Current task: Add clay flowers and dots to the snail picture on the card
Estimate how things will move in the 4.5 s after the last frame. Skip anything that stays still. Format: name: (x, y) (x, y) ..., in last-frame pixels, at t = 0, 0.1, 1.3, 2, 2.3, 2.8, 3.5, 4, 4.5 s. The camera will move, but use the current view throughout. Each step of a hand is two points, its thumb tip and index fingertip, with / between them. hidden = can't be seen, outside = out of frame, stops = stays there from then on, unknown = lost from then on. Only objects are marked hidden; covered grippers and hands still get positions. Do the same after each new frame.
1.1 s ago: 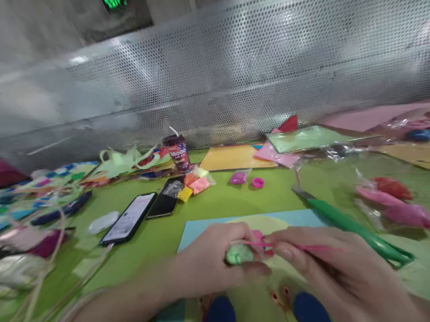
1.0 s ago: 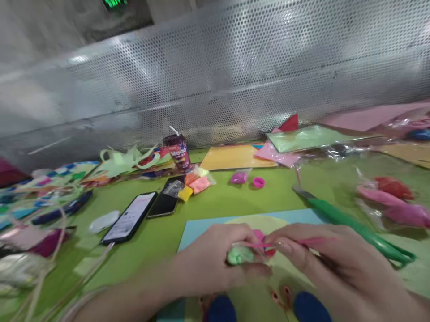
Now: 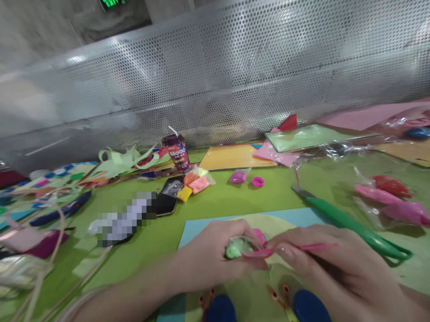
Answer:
bag of light green clay: (238, 248) (239, 249) (237, 239) (233, 247) (235, 252) (238, 265) (238, 257) (235, 254) (239, 262)
thin pink sculpting tool: (294, 250) (292, 240) (274, 234) (278, 213) (281, 222) (273, 236) (277, 232) (283, 220) (275, 231)
left hand: (269, 270)/(266, 253) (268, 269)/(264, 253) (267, 256)/(258, 247) (266, 245)/(260, 248) (269, 257)/(257, 259) (272, 274)/(259, 265) (274, 264)/(266, 262) (268, 258)/(262, 258) (266, 272)/(262, 267)
right hand: (282, 244)/(272, 272) (284, 238)/(272, 261) (257, 238)/(254, 257) (270, 210)/(291, 222) (263, 229)/(283, 239) (248, 244)/(263, 259) (262, 230)/(289, 240) (278, 215)/(306, 226) (257, 237)/(281, 248)

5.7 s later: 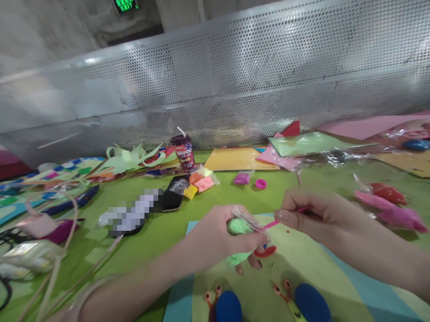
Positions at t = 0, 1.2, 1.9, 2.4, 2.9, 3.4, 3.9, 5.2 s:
bag of light green clay: (240, 234) (242, 242) (240, 239) (240, 236) (240, 240) (239, 238) (241, 241) (242, 248)
thin pink sculpting tool: (279, 221) (277, 236) (281, 232) (283, 220) (278, 238) (280, 233) (279, 242) (277, 226)
left hand: (271, 239)/(261, 238) (271, 260)/(255, 257) (270, 257)/(262, 251) (263, 252)/(261, 248) (272, 262)/(264, 254) (273, 256)/(263, 252) (272, 263)/(262, 255) (274, 259)/(265, 267)
right hand: (272, 215)/(295, 230) (257, 237)/(277, 257) (287, 227)/(304, 253) (283, 209)/(308, 231) (279, 233)/(290, 257) (281, 227)/(291, 254) (277, 235)/(291, 263) (266, 228)/(288, 244)

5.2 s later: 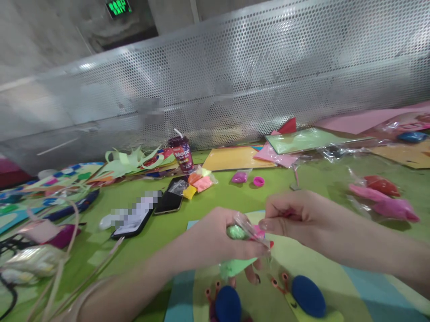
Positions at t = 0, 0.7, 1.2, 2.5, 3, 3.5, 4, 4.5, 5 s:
bag of light green clay: (239, 243) (237, 246) (237, 250) (244, 220) (245, 217) (239, 214) (237, 206) (235, 207) (233, 205)
thin pink sculpting tool: (272, 221) (273, 221) (269, 230) (262, 221) (263, 218) (262, 214) (273, 199) (275, 195) (273, 194)
left hand: (269, 252)/(261, 260) (267, 254)/(259, 258) (264, 260)/(257, 260) (254, 225)/(255, 226) (255, 223)/(256, 220) (254, 215)/(252, 212) (248, 204)/(251, 203) (245, 205)/(240, 198) (245, 203)/(240, 196)
right hand: (261, 223)/(283, 237) (258, 231)/(280, 241) (249, 238)/(267, 259) (258, 211)/(277, 224) (254, 213)/(271, 227) (257, 204)/(275, 218) (275, 185)/(300, 199) (282, 184)/(308, 197) (287, 184)/(303, 200)

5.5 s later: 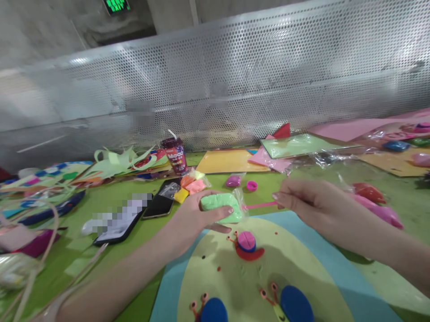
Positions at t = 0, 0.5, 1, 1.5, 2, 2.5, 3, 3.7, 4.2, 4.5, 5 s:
bag of light green clay: (223, 207) (224, 213) (221, 204) (218, 201) (217, 199) (219, 202) (219, 202) (221, 204) (218, 198) (223, 204) (227, 212)
thin pink sculpting tool: (267, 205) (258, 215) (264, 202) (263, 210) (263, 199) (259, 203) (263, 199) (262, 202) (268, 180) (261, 204) hidden
left hand: (234, 207)/(227, 196) (238, 211)/(232, 203) (232, 203)/(227, 196) (231, 201)/(223, 193) (230, 198)/(222, 190) (232, 201)/(225, 193) (231, 201)/(227, 194) (232, 202)/(229, 193) (228, 197)/(224, 190) (234, 202)/(227, 195) (242, 212)/(235, 203)
right hand: (274, 195)/(295, 212) (259, 201)/(282, 217) (269, 189)/(291, 203) (265, 199)/(282, 216) (267, 190)/(281, 209) (266, 198)/(280, 218) (272, 190)/(288, 212) (271, 194)/(280, 214) (278, 180)/(285, 197) (270, 202)/(263, 199) (251, 216)/(254, 225)

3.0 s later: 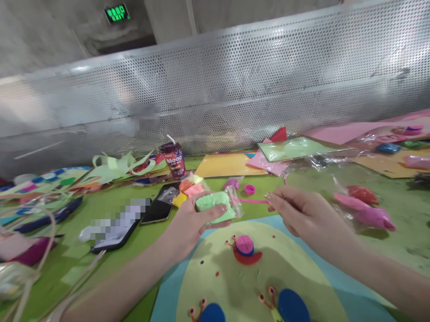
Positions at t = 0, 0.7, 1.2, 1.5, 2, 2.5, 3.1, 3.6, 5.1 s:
bag of light green clay: (217, 206) (218, 208) (215, 202) (221, 208) (225, 215) (227, 219) (226, 218) (228, 221) (239, 217)
thin pink sculpting tool: (259, 202) (258, 205) (264, 183) (270, 207) stops
left hand: (228, 205)/(225, 197) (229, 206)/(227, 197) (226, 201)/(222, 194) (231, 206)/(224, 199) (238, 216)/(233, 206) (240, 219)/(235, 211) (238, 219)/(233, 212) (240, 222)/(234, 215) (233, 207)/(239, 216)
right hand: (268, 194)/(283, 214) (266, 197)/(276, 217) (274, 184)/(281, 200) (267, 205)/(260, 203) (248, 219)/(251, 228) (247, 216)/(247, 224) (246, 219)/(245, 226) (247, 216)/(246, 223) (259, 204)/(259, 214)

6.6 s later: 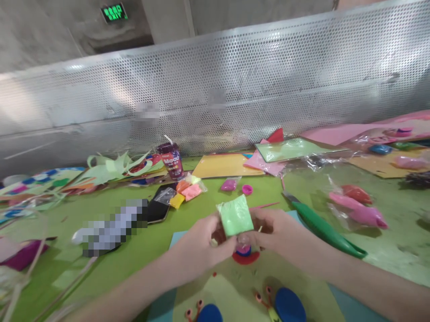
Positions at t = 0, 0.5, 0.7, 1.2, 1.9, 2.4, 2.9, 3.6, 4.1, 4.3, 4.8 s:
bag of light green clay: (236, 218) (240, 216) (240, 219) (242, 222) (240, 214) (244, 219) (243, 225) (241, 227) (244, 241) (243, 249) (244, 259)
left hand: (240, 241)/(244, 224) (243, 239)/(243, 239) (245, 242)/(244, 243) (247, 246)/(246, 248) (241, 233)/(239, 239) (240, 238)/(235, 247) (246, 242)/(249, 243) (243, 235)/(239, 249) (240, 232)/(238, 257) (238, 229)/(234, 252) (239, 228)/(233, 253)
right hand: (238, 237)/(232, 231) (239, 233)/(231, 229) (237, 235)/(234, 236) (239, 244)/(237, 247) (237, 238)/(228, 223) (234, 240)/(237, 251) (233, 248)/(238, 256) (236, 241)/(252, 258) (237, 234)/(242, 255) (235, 243)/(245, 263) (236, 233)/(267, 257)

